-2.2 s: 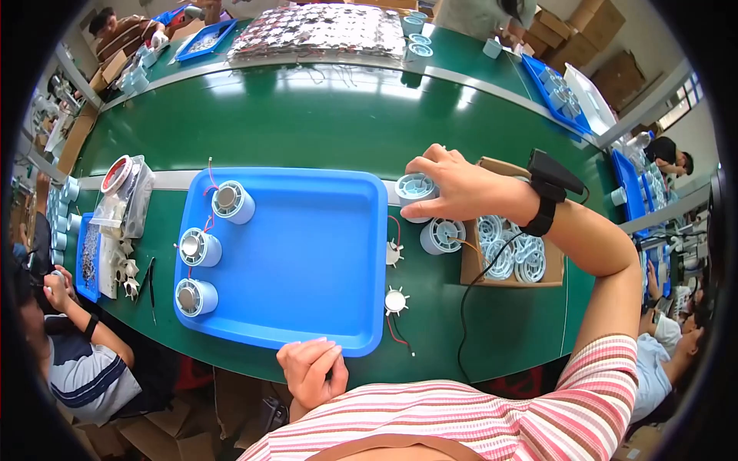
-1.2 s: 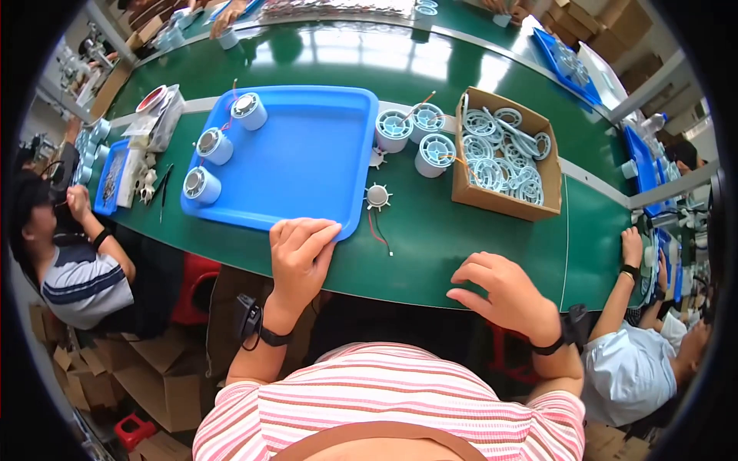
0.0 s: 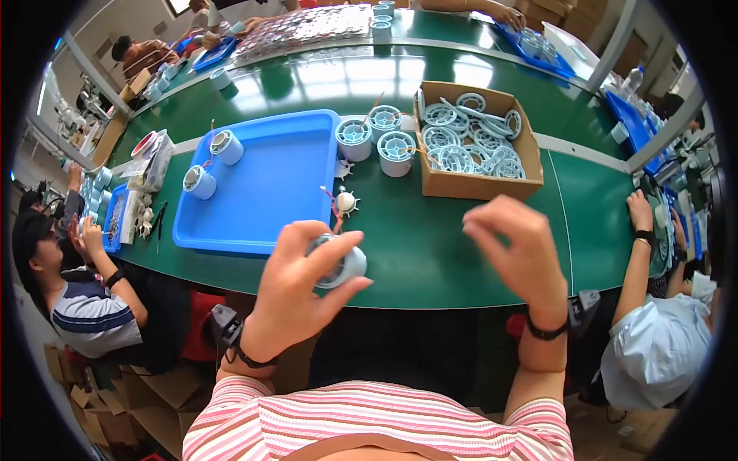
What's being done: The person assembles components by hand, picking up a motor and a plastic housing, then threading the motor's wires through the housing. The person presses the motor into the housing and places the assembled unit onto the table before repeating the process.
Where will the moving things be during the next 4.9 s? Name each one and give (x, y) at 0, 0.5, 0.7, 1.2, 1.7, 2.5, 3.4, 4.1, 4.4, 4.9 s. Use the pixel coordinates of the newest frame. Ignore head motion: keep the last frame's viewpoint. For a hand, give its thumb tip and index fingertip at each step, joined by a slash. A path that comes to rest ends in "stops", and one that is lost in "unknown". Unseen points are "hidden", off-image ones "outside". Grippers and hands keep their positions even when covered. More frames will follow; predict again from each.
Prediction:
light blue housing with motor: (338, 262) (422, 264) (421, 264) (411, 277) (421, 279) (440, 276) (441, 275) hidden hidden hidden
light blue housing with motor: (199, 182) (199, 182) (199, 182) (199, 182) (199, 182) (199, 182) (199, 182) (209, 179) (260, 183) (420, 251)
light blue spoked ring cover: hidden (474, 102) (502, 166) (476, 259) (471, 262) (440, 271) (443, 272) hidden hidden hidden
light blue spoked ring cover: hidden hidden hidden hidden hidden hidden hidden hidden (466, 164) (456, 260)
left hand: (355, 274)/(348, 229) (419, 295)/(428, 229) (411, 291)/(438, 232) (412, 297)/(419, 241) (423, 305)/(430, 249) (440, 303)/(443, 247) (435, 280)/(441, 248) (215, 185)/(201, 162) (272, 194)/(248, 151) (412, 271)/(424, 221)
right hand: (469, 232)/(472, 226) (477, 95)/(478, 87) (515, 152)/(505, 141) (481, 280)/(484, 248) (470, 287)/(472, 242) (433, 297)/(441, 242) (429, 303)/(431, 257) (513, 164)/(508, 150) (474, 153)/(476, 150) (455, 286)/(447, 275)

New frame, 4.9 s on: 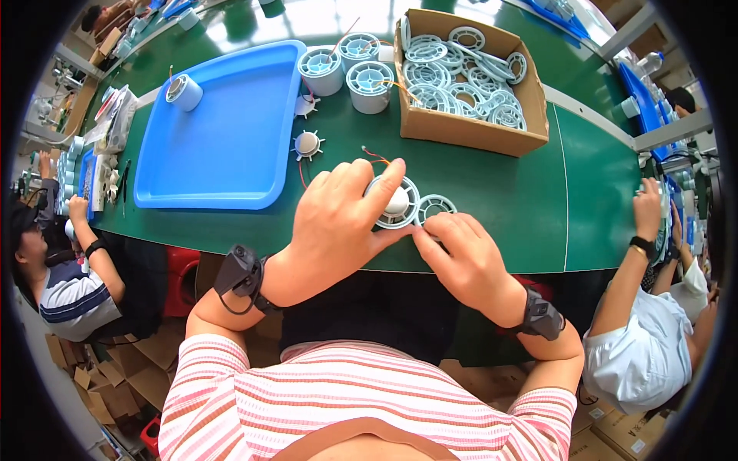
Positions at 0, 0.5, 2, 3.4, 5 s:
light blue housing with motor: (392, 202) (400, 215) (430, 234) (566, 158) (566, 158)
light blue housing with motor: (183, 92) (183, 92) (183, 92) (384, 231) (412, 231)
light blue spoked ring cover: (436, 213) (446, 224) (442, 244) (577, 167) hidden
light blue spoked ring cover: hidden hidden hidden (454, 187) (410, 226)
left hand: (384, 223)/(399, 166) (370, 235)/(412, 176) (430, 243)/(439, 208) (389, 260)/(391, 205) (402, 252)/(421, 203)
right hand: (433, 242)/(423, 231) (450, 249)/(440, 211) (420, 269)/(446, 216) (466, 184)/(459, 157) (413, 255)/(421, 200)

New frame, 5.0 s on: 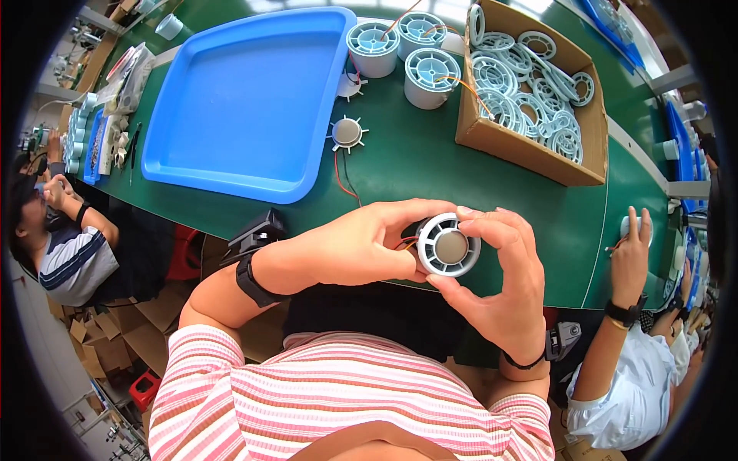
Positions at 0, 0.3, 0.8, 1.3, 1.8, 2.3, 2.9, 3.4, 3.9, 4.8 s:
light blue housing with motor: (445, 243) (446, 247) (456, 241) (612, 218) (617, 228) hidden hidden hidden hidden hidden
light blue spoked ring cover: (449, 244) (449, 246) (459, 245) (625, 224) hidden hidden hidden hidden hidden hidden
light blue housing with orange wire: (669, 149) (669, 149) (669, 149) (669, 149) (669, 149) (666, 145) (664, 142) (633, 116) (440, 248) (436, 257)
left hand: (437, 274)/(463, 218) (440, 247)/(455, 215) (432, 251)/(443, 194) (341, 177)/(338, 116) (331, 156)/(330, 105) (319, 145)/(318, 100) (316, 140)/(311, 96) (331, 142)/(327, 106) (419, 228)/(432, 206) (384, 222)/(377, 220)
right hand: (444, 272)/(468, 222) (442, 274)/(468, 227) (450, 258)/(463, 217) (609, 227)/(634, 206) (638, 142)/(647, 151) (655, 128)/(658, 131) (663, 142)/(669, 141) (633, 154)/(647, 146) (426, 266)/(447, 232) (416, 247)/(415, 235)

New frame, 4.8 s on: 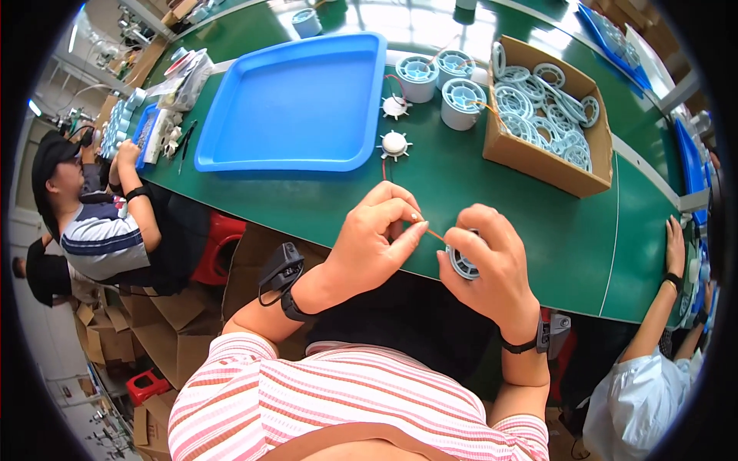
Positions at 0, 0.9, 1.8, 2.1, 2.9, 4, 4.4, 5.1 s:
light blue housing with orange wire: (467, 255) (475, 242) (471, 239) (473, 238) (473, 238) (473, 238) (471, 242) (470, 248)
white finned motor with wires: (394, 144) hidden (426, 163) (415, 190) (474, 291) (479, 240) (476, 241) (473, 251)
left hand: (421, 227)/(415, 225) (428, 174)/(425, 160) (426, 174)/(432, 154) (418, 206)/(421, 184) (454, 311)/(475, 284) (439, 233)/(445, 225) (443, 248)/(439, 242) (442, 257)/(436, 251)
right hand: (448, 251)/(449, 235) (464, 247)/(466, 215) (453, 258)/(476, 214) (474, 269)/(504, 232) (471, 301)/(488, 275) (481, 267)/(486, 237) (478, 270)/(482, 240) (485, 282)/(484, 256)

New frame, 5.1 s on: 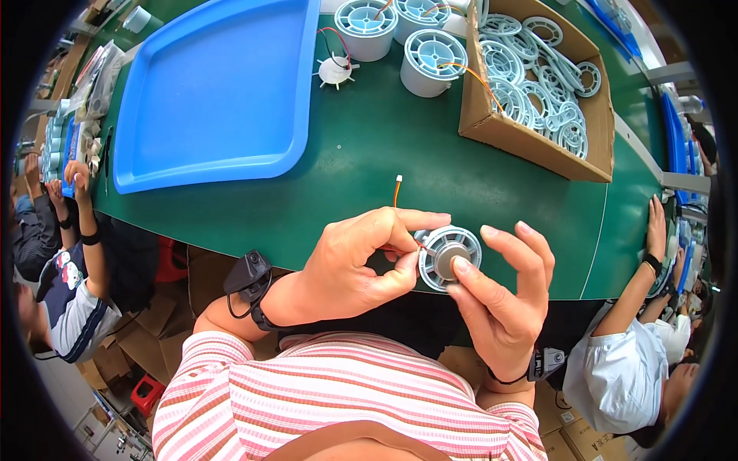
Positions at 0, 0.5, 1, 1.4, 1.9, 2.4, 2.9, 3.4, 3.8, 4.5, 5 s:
light blue housing with orange wire: (447, 257) (473, 245) (610, 229) (627, 236) hidden hidden hidden hidden hidden hidden hidden
light blue housing with orange wire: (434, 62) (434, 62) (434, 62) (434, 62) (444, 64) (431, 160) (456, 241) (444, 235) (444, 239) (449, 244) (450, 241)
white finned motor with wires: (452, 260) (479, 251) (617, 232) hidden hidden hidden hidden hidden hidden hidden hidden
left hand: (413, 257)/(406, 255) (414, 261)/(419, 246) (434, 264)/(436, 257) (413, 238)/(417, 228) (440, 101)/(449, 81) (406, 189)/(415, 185) (425, 259)/(420, 243) (412, 257)/(415, 242) (400, 231)/(390, 223) (340, 72)/(349, 67) (338, 74)/(340, 71)
right hand: (463, 282)/(464, 263) (454, 265)/(479, 253) (604, 230)/(620, 225) (565, 254)/(577, 246) (499, 237)/(501, 236) (501, 250)/(509, 242) (438, 247)/(438, 203) (418, 247)/(427, 181) (417, 255)/(423, 204) (419, 241)/(429, 239) (420, 242)/(431, 238)

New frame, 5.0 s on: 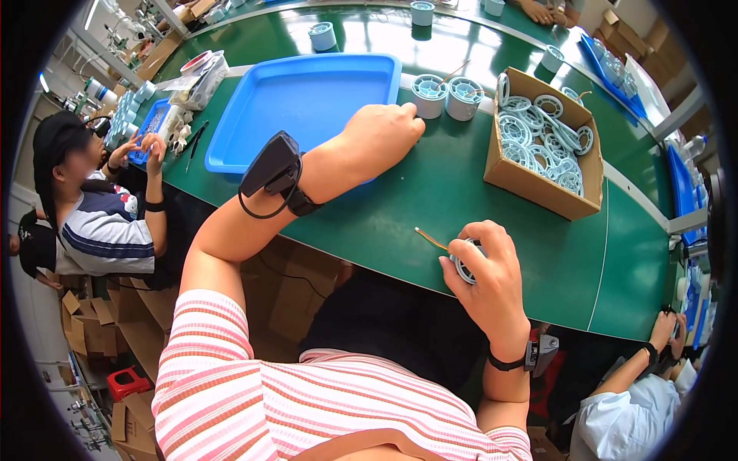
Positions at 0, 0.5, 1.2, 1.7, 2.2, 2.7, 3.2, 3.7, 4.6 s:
light blue housing with orange wire: (470, 260) (479, 254) (479, 254) (479, 254) (479, 254) (477, 260) (477, 264) (603, 262) hidden
white finned motor with wires: hidden (479, 194) (488, 281) (498, 269) (484, 260) (480, 261) (478, 266) (612, 263) hidden
left hand: (399, 134)/(401, 133) (460, 198)/(465, 199) (456, 282)/(473, 273) (461, 266)/(481, 256) (445, 253)/(448, 246) (445, 261)/(445, 261) (446, 261)/(447, 260) (437, 259)/(446, 244) (437, 243)/(431, 245)
right hand: (447, 261)/(456, 252) (459, 263)/(495, 219) (467, 297)/(495, 276) (489, 298)/(508, 265) (481, 284)/(488, 258) (479, 287)/(484, 265) (457, 292)/(473, 262) (589, 269)/(610, 259) (541, 92)/(543, 85)

